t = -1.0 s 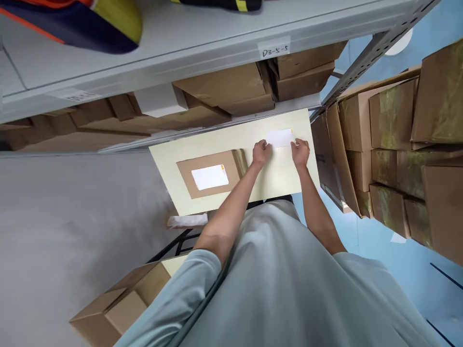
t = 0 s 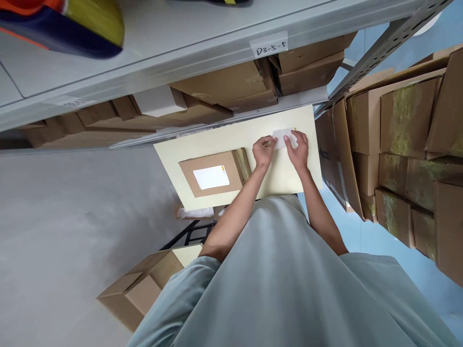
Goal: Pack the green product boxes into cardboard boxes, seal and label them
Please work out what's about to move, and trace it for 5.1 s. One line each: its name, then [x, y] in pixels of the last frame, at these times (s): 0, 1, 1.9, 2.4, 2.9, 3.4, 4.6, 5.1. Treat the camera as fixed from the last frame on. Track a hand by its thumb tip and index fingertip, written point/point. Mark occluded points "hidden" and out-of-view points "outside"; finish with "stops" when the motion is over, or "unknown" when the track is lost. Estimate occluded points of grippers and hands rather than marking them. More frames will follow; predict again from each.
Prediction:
white label with yellow corner: [285, 138] [311, 136] [245, 164] [156, 237] [29, 304] outside [90, 259] [158, 230]
left hand: [274, 139]/[274, 139] [296, 143]/[297, 131] [249, 179]/[250, 175] [166, 244]/[191, 228] [80, 292]/[120, 264] [67, 285]/[97, 260] [128, 237]/[124, 237] unknown
right hand: [285, 137]/[289, 131] [320, 128]/[318, 133] [249, 188]/[247, 172] [168, 251]/[174, 219] [76, 306]/[100, 257] [47, 302]/[80, 252] [102, 259]/[128, 248] [177, 240]/[193, 235]

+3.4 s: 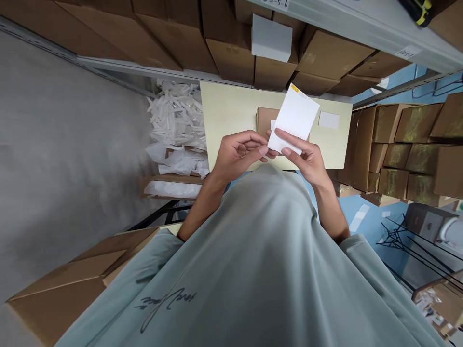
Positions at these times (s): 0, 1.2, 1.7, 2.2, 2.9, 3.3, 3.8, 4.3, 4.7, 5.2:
white label with yellow corner: [294, 120] [277, 138] [323, 133] [317, 132] [285, 138] [297, 141] [304, 143] [298, 151] [291, 137] [284, 132]
left hand: [272, 148]/[263, 147] [252, 146]/[248, 145] unknown
right hand: [280, 150]/[268, 129] [290, 139]/[288, 144] [336, 141]/[332, 146] [332, 141]/[328, 143] [272, 165]/[271, 167] [310, 129]/[304, 129] [313, 137]/[309, 139] [317, 152]/[315, 155] [305, 134]/[307, 138] [296, 130]/[300, 134]

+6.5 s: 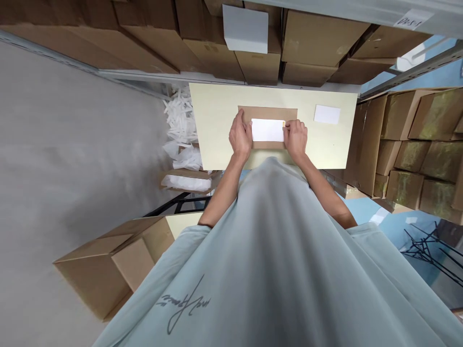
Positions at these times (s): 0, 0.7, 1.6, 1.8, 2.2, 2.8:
small taped cardboard box: [268, 128] [268, 128] [265, 133] [268, 143] [308, 198] [354, 237]
left hand: [255, 122]/[244, 112] [262, 138]/[256, 121] [230, 138]/[228, 131] [230, 145]/[233, 138] [281, 186]/[282, 178] [343, 227]/[340, 229]
right hand: [281, 125]/[282, 125] [277, 134]/[281, 119] [300, 146]/[298, 140] [302, 158]/[296, 146] [338, 214]/[332, 193] [373, 244]/[365, 233]

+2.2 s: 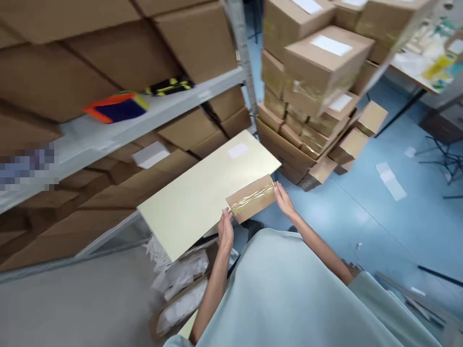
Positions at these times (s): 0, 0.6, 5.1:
small taped cardboard box: [251, 199] [341, 194] [376, 154]
left hand: [222, 208]/[228, 205] [322, 197]/[325, 201] [376, 164]/[367, 164]
right hand: [275, 187]/[273, 180] [356, 185]/[350, 184] unknown

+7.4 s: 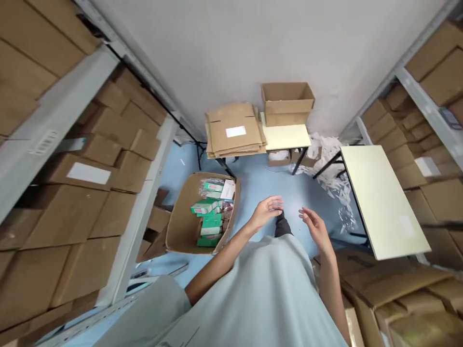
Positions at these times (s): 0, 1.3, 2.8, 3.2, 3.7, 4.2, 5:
green product box with pink picture: hidden [131, 208] [196, 209] [192, 202] [213, 176] [305, 165] [377, 145]
left hand: [282, 213]/[281, 198] [178, 216]/[177, 215] [203, 208]/[194, 217] [204, 204]/[185, 212] [190, 149]/[203, 151] [309, 142]/[307, 145] [393, 133]/[382, 138]
right hand: [303, 214]/[299, 209] [166, 214]/[176, 215] [208, 208]/[212, 209] [204, 212]/[210, 204] [221, 197]/[229, 185] [300, 184]/[302, 176] [361, 156]/[364, 160]

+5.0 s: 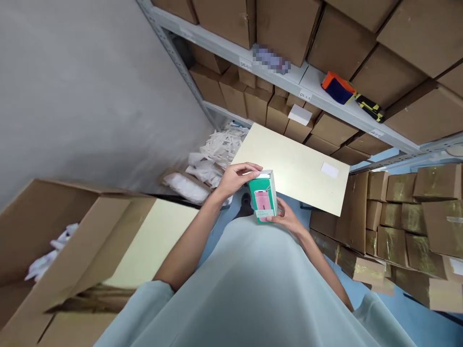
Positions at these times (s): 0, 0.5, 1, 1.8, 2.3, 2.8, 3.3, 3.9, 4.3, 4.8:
green product box with pink picture: [263, 197] [252, 154] [270, 129] [295, 127] [297, 132] [292, 126] [284, 115] [276, 115] stops
left hand: [262, 172]/[258, 174] [252, 122]/[259, 132] [261, 139]/[270, 145] [286, 145]/[282, 137] [287, 148]/[281, 139] [279, 148]/[272, 142] [275, 139]/[268, 134] [266, 138]/[257, 135] [268, 140]/[259, 135] [259, 136]/[256, 139]
right hand: [265, 219]/[269, 198] [253, 174]/[258, 167] [274, 145]/[264, 154] [305, 116]/[301, 117] [302, 121]/[302, 122] [301, 116]/[301, 119] [291, 105]/[296, 110] [285, 108]/[289, 109] [278, 106]/[286, 104] [284, 106]/[288, 110]

